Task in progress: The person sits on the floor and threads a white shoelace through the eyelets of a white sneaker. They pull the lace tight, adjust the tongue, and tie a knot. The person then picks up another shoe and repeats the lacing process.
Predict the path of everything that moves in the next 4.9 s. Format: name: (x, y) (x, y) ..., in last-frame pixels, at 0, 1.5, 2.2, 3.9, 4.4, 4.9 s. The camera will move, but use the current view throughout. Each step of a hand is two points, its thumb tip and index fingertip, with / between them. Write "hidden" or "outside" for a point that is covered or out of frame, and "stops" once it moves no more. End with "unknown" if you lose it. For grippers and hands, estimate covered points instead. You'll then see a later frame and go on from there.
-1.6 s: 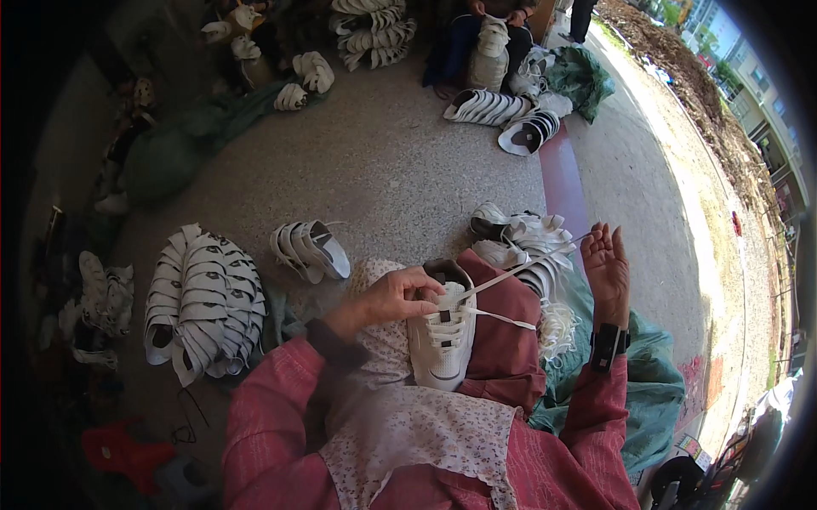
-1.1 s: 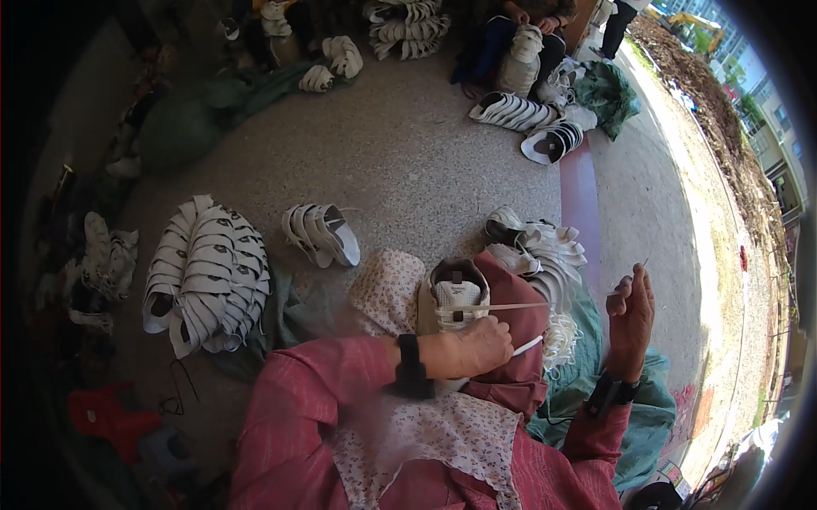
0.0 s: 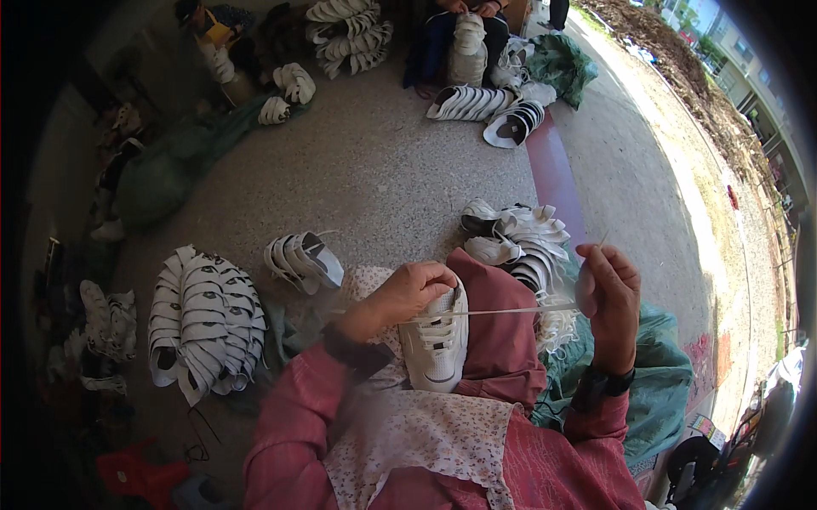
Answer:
white shoelace: (479, 312) (448, 315) (437, 316) (416, 286) (392, 310) (386, 306)
left hand: (448, 291)/(451, 285) (416, 271)/(413, 268) (428, 309)/(426, 303) (365, 236)/(367, 270) (283, 308)/(285, 315) (259, 300)/(263, 302)
right hand: (594, 253)/(576, 253) (460, 281)/(458, 292) (467, 311)/(458, 303) (469, 309)/(453, 302) (462, 309)/(461, 303) (455, 285)/(456, 285)

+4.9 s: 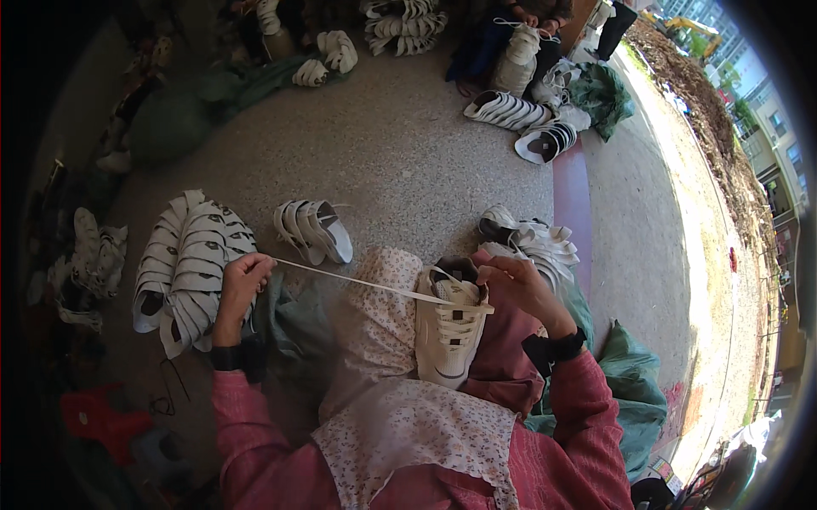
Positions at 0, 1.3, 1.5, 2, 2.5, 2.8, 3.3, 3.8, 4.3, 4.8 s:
white shoelace: (402, 292) (449, 320) (450, 320) (451, 321) (454, 327) (452, 313) (457, 300) (460, 305) (461, 298) (460, 298)
left hand: (271, 262)/(274, 264) (422, 302)/(418, 300) (420, 306)/(416, 307) (426, 304)/(420, 306) (440, 308)/(437, 292) (435, 315)/(430, 311) (436, 308)/(430, 304) (456, 326)/(452, 301) (449, 302)/(446, 309) (463, 318)/(449, 336)
right hand: (482, 285)/(482, 285) (446, 299)/(443, 294) (446, 301)/(440, 292) (443, 302)/(439, 294) (440, 299)/(443, 295) (471, 270)/(477, 269) (509, 296)/(503, 275) (466, 315)/(465, 304) (483, 316)/(479, 299) (458, 326)/(462, 306)

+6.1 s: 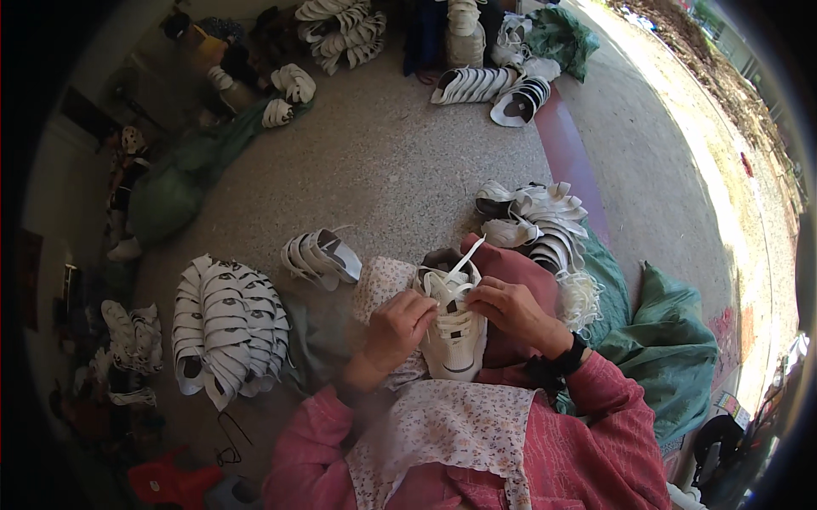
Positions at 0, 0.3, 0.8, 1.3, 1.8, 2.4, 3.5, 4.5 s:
left hand: (434, 314)/(432, 305) (434, 319)/(427, 315) (437, 321)/(430, 314) (433, 334)/(426, 320) (427, 339)/(426, 333) (425, 307)/(423, 295) (425, 339)/(414, 328) (458, 294)/(455, 276)
right hand: (474, 310)/(471, 302) (473, 309)/(472, 300) (478, 321)/(471, 311) (472, 318)/(469, 307) (473, 324)/(485, 315) (464, 301)/(461, 282) (481, 313)/(482, 309) (487, 330)/(480, 311)

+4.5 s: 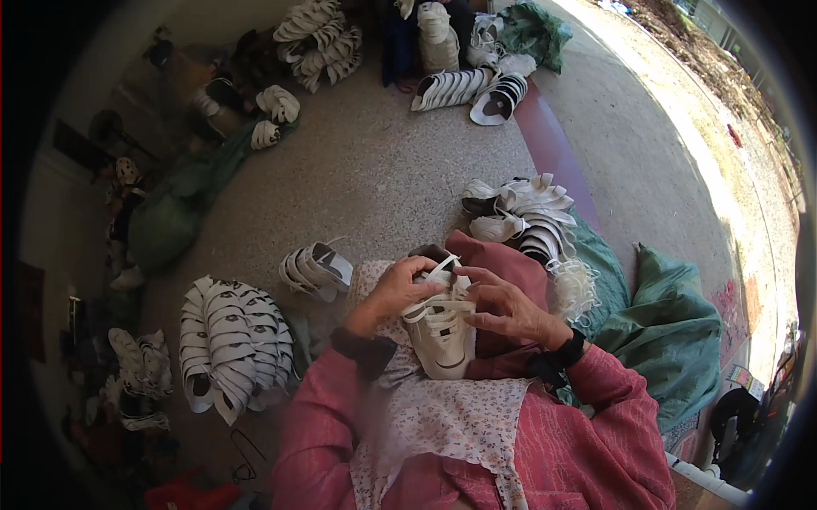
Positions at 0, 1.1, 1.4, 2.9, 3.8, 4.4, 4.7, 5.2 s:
stack of white sneaker uppers: (440, 321) (444, 321) (442, 323) (365, 349) (351, 249) (345, 245) (344, 255) (338, 261)
white shoelace: (439, 309) (431, 314) (414, 318) (417, 286) (322, 266) hidden hidden hidden
left hand: (444, 289)/(440, 272) (438, 297)/(437, 280) (414, 315)/(421, 290) (341, 361)/(337, 324) (296, 304)/(276, 278) (304, 346)/(297, 335) stops
right hand: (473, 320)/(464, 302) (495, 293)/(488, 279) (488, 288)/(487, 273) (413, 376)/(396, 310) (363, 232)/(357, 230) (346, 251)/(351, 246) (346, 267)/(348, 265) (339, 265)/(348, 270)

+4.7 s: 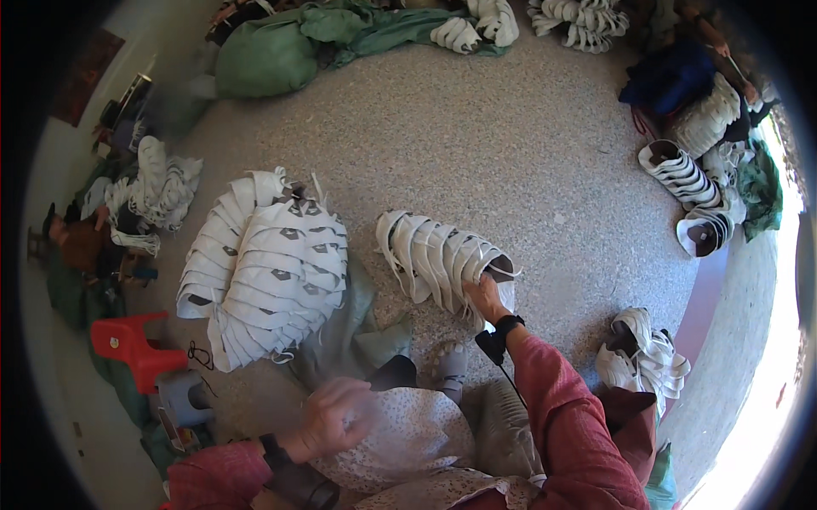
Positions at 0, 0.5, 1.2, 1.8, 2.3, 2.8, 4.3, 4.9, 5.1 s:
stack of white sneaker uppers: (651, 456) (651, 456) (651, 456) (651, 456) (651, 456) (652, 459) (675, 460) (708, 456) (680, 476)
left hand: (372, 418)/(370, 397) (376, 423)/(377, 401) (402, 426)/(402, 411) (374, 415)/(370, 397) (350, 410)/(343, 387) (337, 402)/(334, 380) (323, 428)/(318, 408) (472, 507)/(480, 492) (465, 506)/(470, 487)
right hand: (462, 283)/(464, 277) (456, 272)/(458, 277) (634, 400)/(630, 398) outside/(642, 504) outside (613, 479)/(618, 462) (689, 485)/(689, 476) (700, 492)/(697, 475) (677, 487)/(683, 476)

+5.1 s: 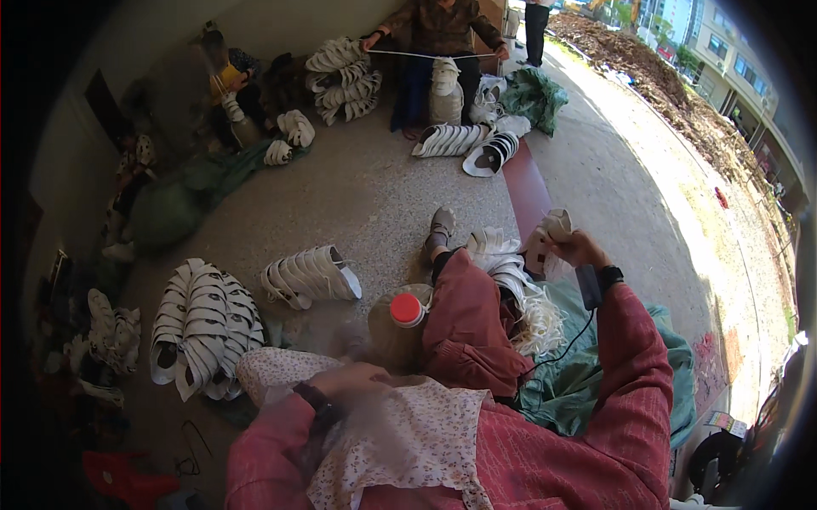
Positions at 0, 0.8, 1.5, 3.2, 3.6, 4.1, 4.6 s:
stack of white sneaker uppers: (549, 242) outside (384, 231) (421, 330) (411, 338) (383, 332) (369, 297)
white shoelace: hidden (459, 136) hidden (781, 242) (618, 271) (241, 200) (272, 315)
left hand: (387, 387)/(387, 379) (349, 284)/(353, 271) (336, 239)/(346, 247) (418, 305)/(450, 288) (436, 328)/(449, 291) (424, 325)/(426, 297) (403, 282)/(407, 261)
right hand: (553, 246)/(551, 239) outside (428, 265)/(420, 242) (787, 245)/(784, 228) (611, 269)/(609, 268) (236, 202)/(234, 210) (366, 216)/(365, 208)

